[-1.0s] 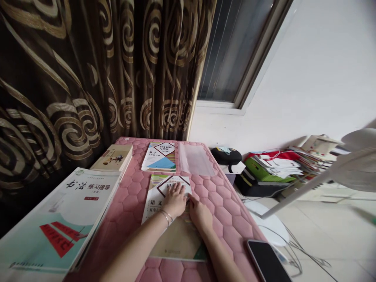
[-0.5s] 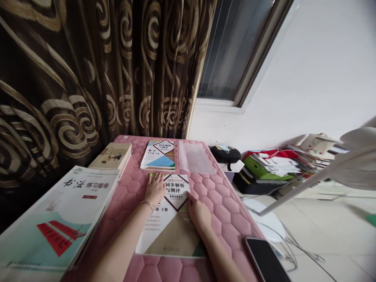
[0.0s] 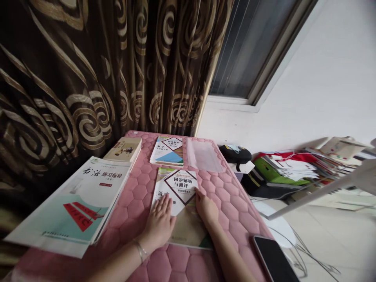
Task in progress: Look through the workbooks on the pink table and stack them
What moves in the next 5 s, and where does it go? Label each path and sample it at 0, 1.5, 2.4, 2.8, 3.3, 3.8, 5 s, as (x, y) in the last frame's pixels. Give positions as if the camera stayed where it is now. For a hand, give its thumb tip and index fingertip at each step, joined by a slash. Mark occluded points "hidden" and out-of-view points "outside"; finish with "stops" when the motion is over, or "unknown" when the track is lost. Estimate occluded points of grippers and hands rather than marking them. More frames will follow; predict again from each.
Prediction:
left hand: (174, 217)/(175, 199) (168, 215)/(168, 199) (165, 192)/(167, 180) (166, 192)/(166, 181) (176, 206)/(174, 192) (163, 212)/(163, 196) (164, 212)/(165, 196)
right hand: (198, 194)/(196, 189) (179, 195)/(179, 184) (172, 189)/(172, 179) (178, 188)/(183, 179) (186, 210)/(189, 197) (190, 206)/(189, 195) unknown

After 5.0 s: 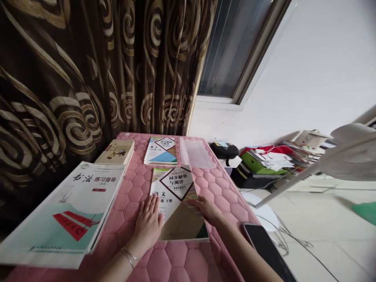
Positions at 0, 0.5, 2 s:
white and tan Chinese workbook with clear cover: hidden (166, 169) (173, 200)
left hand: (161, 212)/(161, 197) (142, 193)/(144, 185) (157, 219)/(165, 211)

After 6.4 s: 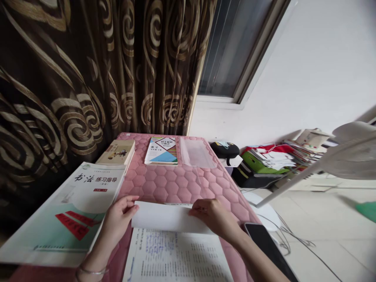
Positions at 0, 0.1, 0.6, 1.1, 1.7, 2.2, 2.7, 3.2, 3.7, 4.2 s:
white and tan Chinese workbook with clear cover: (175, 233) (174, 233) (175, 227) (175, 224) stops
left hand: (138, 205)/(138, 199) (138, 203)/(137, 197) (144, 188)/(145, 184) (140, 182)/(140, 178) (144, 182)/(147, 182) (145, 185)/(144, 182) (144, 189)/(144, 183) (145, 188)/(144, 184) (142, 188)/(141, 185) unknown
right hand: (192, 209)/(192, 213) (191, 208)/(189, 208) (157, 212)/(157, 195) (152, 207)/(153, 193) (152, 205)/(154, 191) (151, 204)/(153, 191) (150, 206)/(150, 195) (149, 205)/(147, 196) stops

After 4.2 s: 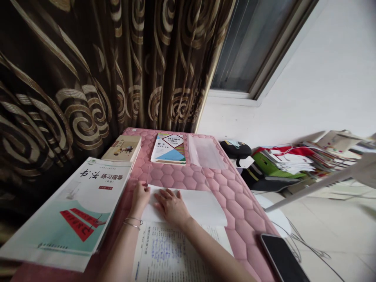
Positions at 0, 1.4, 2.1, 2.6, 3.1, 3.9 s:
right hand: (155, 203)/(154, 196) (155, 206)/(155, 199) (157, 201)/(157, 195) (157, 202)/(157, 195) (158, 198)/(158, 192) (159, 194)/(159, 187)

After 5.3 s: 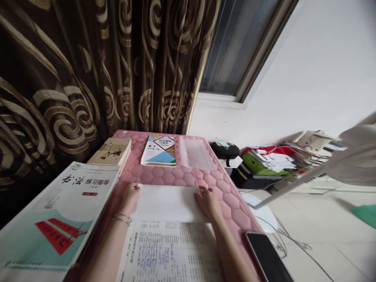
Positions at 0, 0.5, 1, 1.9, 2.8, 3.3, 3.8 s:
right hand: (197, 193)/(198, 187) (196, 191)/(198, 188) (199, 185)/(202, 190) (202, 188)/(203, 187) (202, 182)/(204, 190) (204, 183)/(206, 190) (203, 185)/(206, 192)

